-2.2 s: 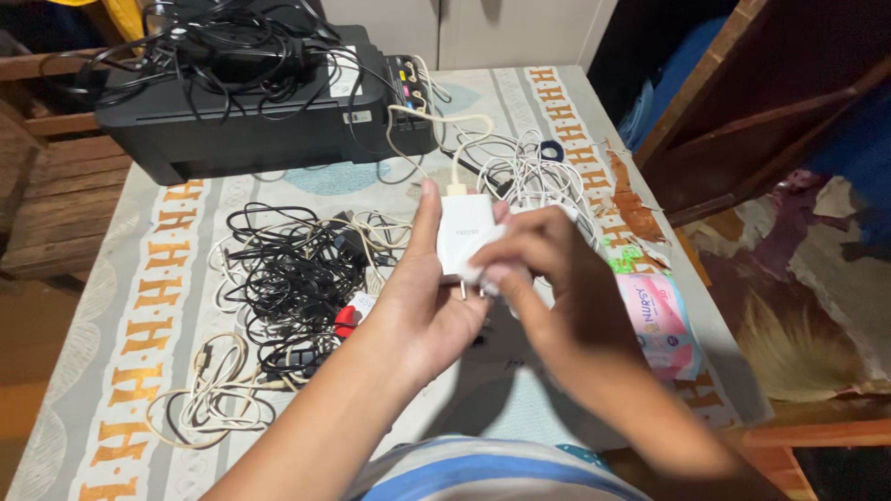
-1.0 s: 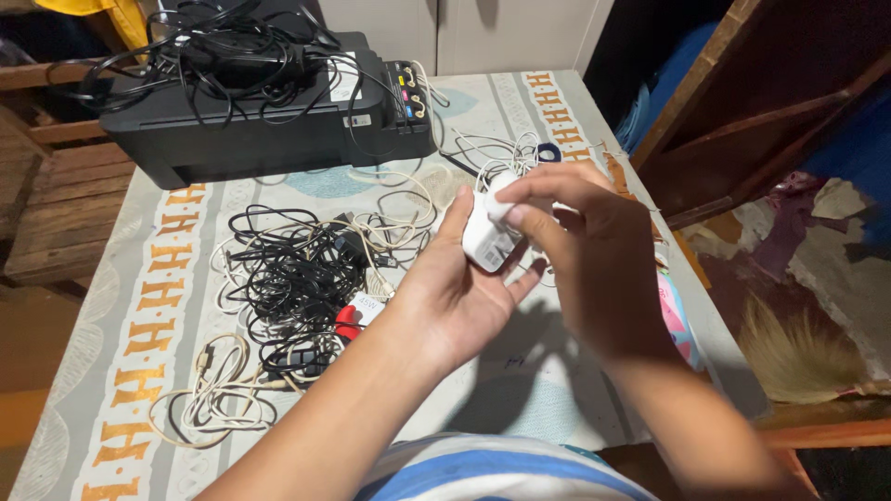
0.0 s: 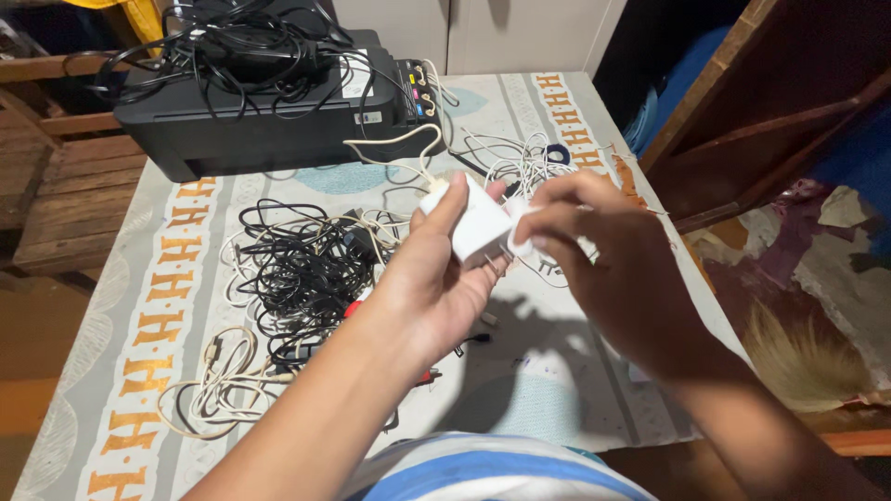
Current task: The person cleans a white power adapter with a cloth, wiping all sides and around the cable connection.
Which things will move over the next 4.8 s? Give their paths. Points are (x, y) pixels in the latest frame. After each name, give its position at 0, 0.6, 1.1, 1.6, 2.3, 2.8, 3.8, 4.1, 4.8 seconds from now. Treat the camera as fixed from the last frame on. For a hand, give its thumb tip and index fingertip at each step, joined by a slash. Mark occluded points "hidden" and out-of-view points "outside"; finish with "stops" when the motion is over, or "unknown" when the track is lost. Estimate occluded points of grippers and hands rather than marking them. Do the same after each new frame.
white power adapter: (472, 221) (479, 223) (518, 255) (532, 287) (508, 267) (514, 281) (528, 312) (507, 290) (500, 309)
white cleaning cloth: (522, 227) (511, 238) (527, 209) (524, 216) (526, 202) (533, 209) (591, 170) (518, 209) (513, 212)
cream charging cable: (376, 142) (391, 126) (428, 118) (464, 125) (455, 111) (509, 124) (509, 113) (478, 120) (496, 122)
left hand: (453, 179)/(463, 185) (432, 173)/(510, 184) (486, 209)/(543, 215) (495, 209)/(522, 243) (472, 202)/(488, 228) (527, 218)/(502, 215) (511, 235)/(524, 264) (490, 215)/(502, 242) (509, 232)/(532, 244)
right hand: (534, 249)/(527, 239) (511, 265)/(506, 250) (525, 244)/(524, 226) (534, 234)/(533, 222) (545, 209)/(527, 206) (537, 235)/(547, 217) (604, 160)/(586, 147) (547, 221)/(532, 210) (534, 212)/(532, 201)

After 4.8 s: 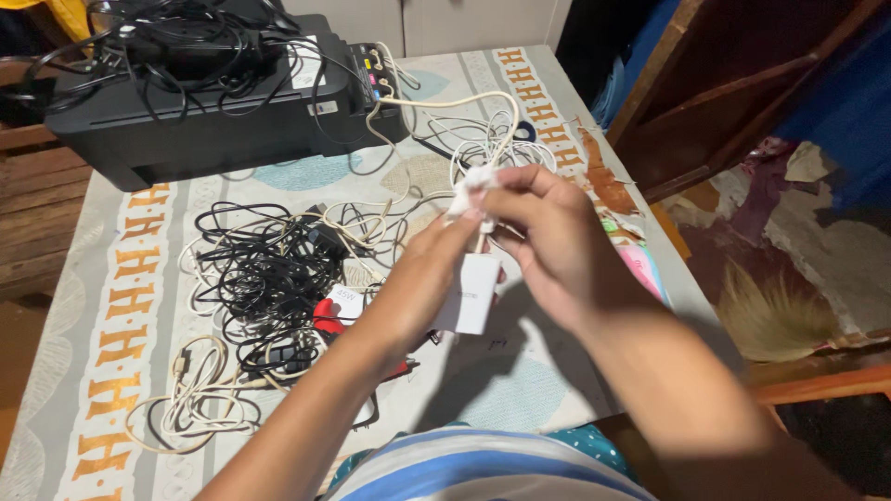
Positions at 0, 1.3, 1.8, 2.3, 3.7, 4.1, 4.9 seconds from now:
white power adapter: (469, 294) (466, 297) (424, 295) (443, 311) (446, 320) (449, 319) (464, 326)
white cleaning cloth: (473, 195) (479, 197) (459, 237) (459, 248) (460, 270) (460, 221) (469, 233)
cream charging cable: (445, 103) (395, 149) (389, 156) (406, 158) (408, 147) (422, 150) (443, 152)
left hand: (469, 215)/(496, 225) (416, 136)/(468, 143) (409, 148)/(442, 142) (429, 155)/(473, 159) (427, 145)/(464, 151) (447, 153)/(482, 153) (451, 178)/(483, 173)
right hand: (494, 193)/(492, 181) (498, 192)/(502, 177) (466, 227)/(472, 215) (468, 246)/(475, 232) (459, 279)/(463, 273) (469, 208)/(477, 190) (474, 230)/(482, 214)

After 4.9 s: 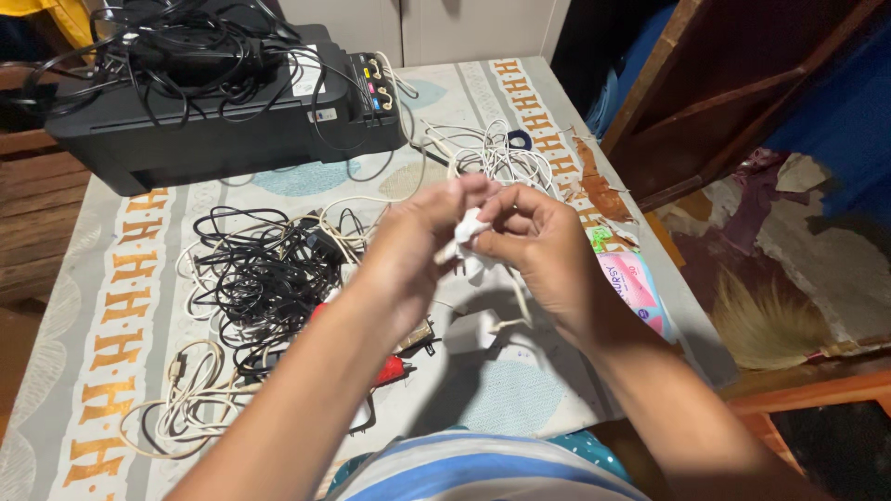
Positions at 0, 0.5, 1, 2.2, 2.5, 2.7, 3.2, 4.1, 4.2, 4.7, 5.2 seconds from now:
white power adapter: (469, 333) (485, 318) stops
white cleaning cloth: (472, 241) (461, 259) (464, 274) (467, 236) (476, 272) (462, 239) (469, 258) (446, 241) (449, 256) (460, 249) (461, 237)
cream charging cable: (448, 161) (421, 177) (411, 177) (435, 172) (420, 193) (436, 177) (424, 190) (411, 158) (411, 163) (414, 176) (418, 170)
left hand: (456, 186)/(487, 183) (438, 181)/(456, 177) (416, 171)/(432, 165) (444, 187)/(472, 185) (415, 170)/(437, 158) (447, 186)/(470, 179) (416, 168)/(438, 154) (400, 130)/(415, 120) (402, 137)/(417, 127) (383, 142)/(420, 140) (389, 135)/(424, 135)
right hand: (477, 238)/(485, 223) (466, 266)/(471, 252) (471, 276)/(468, 266) (471, 230)/(467, 215) (483, 277)/(479, 264) (473, 241)/(469, 224) (478, 264)/(473, 250) (449, 239)/(446, 222) (453, 256)/(446, 234) (462, 241)/(458, 227) (461, 226)/(457, 209)

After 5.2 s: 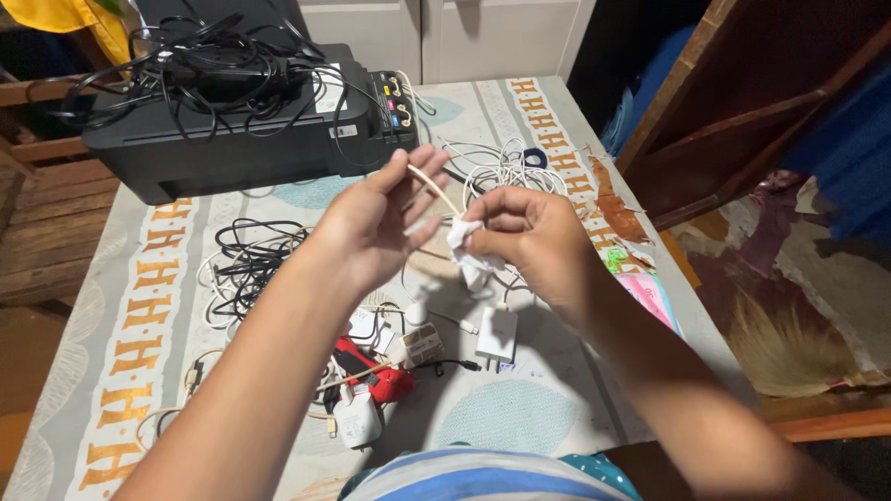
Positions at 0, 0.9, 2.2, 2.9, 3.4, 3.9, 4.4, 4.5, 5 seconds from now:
white cleaning cloth: (471, 250) (469, 237) (477, 250) (506, 242) (513, 257) (535, 269) (601, 281) (612, 268) (586, 284)
cream charging cable: (429, 184) (444, 228) (454, 209) (440, 195) (457, 220) (466, 241) (458, 247) (458, 240) (334, 245)
left hand: (402, 150)/(435, 150) (462, 187)/(482, 177) (447, 188)/(473, 187) (403, 185)/(437, 180) (411, 234)/(420, 224) (431, 234)/(444, 240) (308, 207)/(296, 191) (280, 194)/(282, 196) (246, 187)/(245, 170)
right hand: (471, 240)/(467, 223) (475, 225)/(476, 207) (479, 241)/(476, 223) (508, 240)/(517, 227) (512, 258)/(518, 242) (538, 274)/(542, 257) (605, 280)/(606, 268) (630, 272)/(623, 254) (598, 275)/(602, 261)

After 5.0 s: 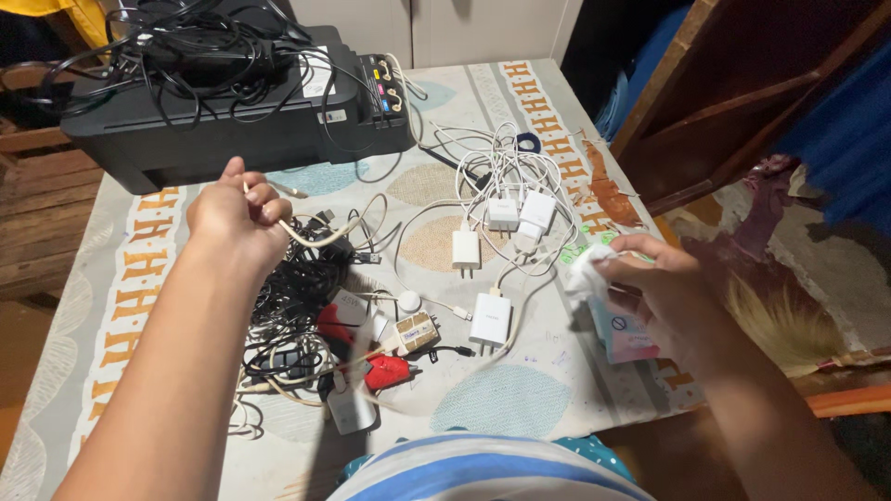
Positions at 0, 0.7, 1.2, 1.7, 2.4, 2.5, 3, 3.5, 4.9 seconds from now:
white cleaning cloth: (588, 271) (482, 169) (469, 215) (457, 220) (455, 215) (452, 227) (449, 211) (456, 250) (490, 183)
cream charging cable: (331, 237) (477, 238) (437, 215) (450, 174) (450, 170) (444, 174) (456, 262) (434, 176) (440, 171)
left hand: (240, 179)/(239, 161) (505, 218)/(482, 215) (460, 163)/(479, 173) (435, 145)/(462, 157) (434, 145)/(470, 159) (413, 137)/(452, 151) (426, 135)/(454, 161) (389, 127)/(434, 146) (380, 120)/(400, 104)
right hand: (599, 262)/(604, 248) (487, 165)/(479, 162) (473, 200)/(474, 185) (465, 198)/(466, 181) (463, 201)/(465, 187) (461, 215)/(458, 202) (443, 185)/(446, 174) (447, 226)/(444, 219) (494, 187)/(490, 176)

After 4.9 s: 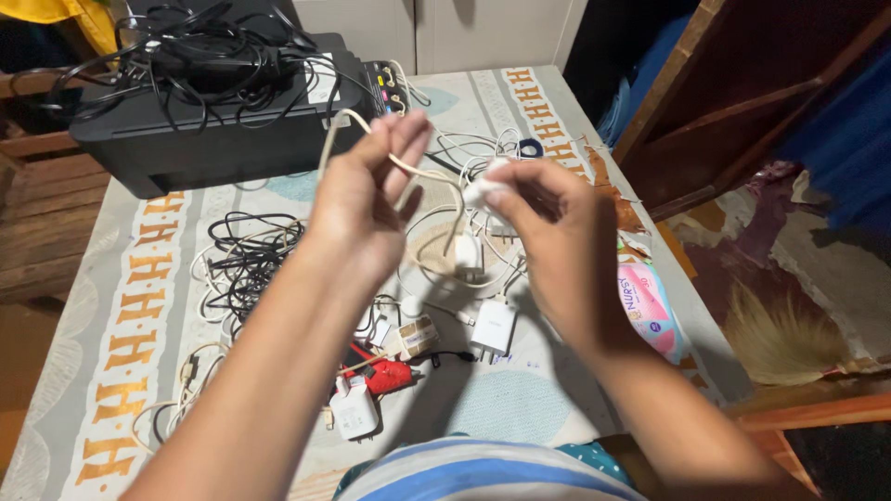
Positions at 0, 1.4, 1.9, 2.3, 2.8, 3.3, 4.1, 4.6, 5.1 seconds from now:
white power adapter: (493, 327) (493, 327) (493, 327) (493, 327) (492, 330) (494, 351) (487, 350) (484, 326) (480, 328)
white cleaning cloth: (487, 191) (462, 254) (475, 259) (481, 227) (479, 250) (479, 255) (500, 233) (485, 253) (476, 279)
cream charging cable: (439, 178) (415, 194) (422, 198) (457, 211) (433, 187) (428, 193) (430, 174) (429, 169) (444, 184)
left hand: (380, 128)/(400, 112) (360, 132)/(393, 123) (383, 121)/(414, 125) (449, 168)/(489, 176) (398, 137)/(444, 145) (386, 148)/(423, 144) (451, 170)/(499, 183) (378, 130)/(419, 135) (426, 147)/(444, 160)
right hand: (491, 194)/(487, 183) (459, 243)/(453, 226) (472, 248)/(466, 233) (481, 208)/(476, 203) (477, 236)/(473, 222) (473, 236)/(471, 226) (490, 208)/(486, 201) (486, 228)/(475, 222) (480, 274)/(473, 261)

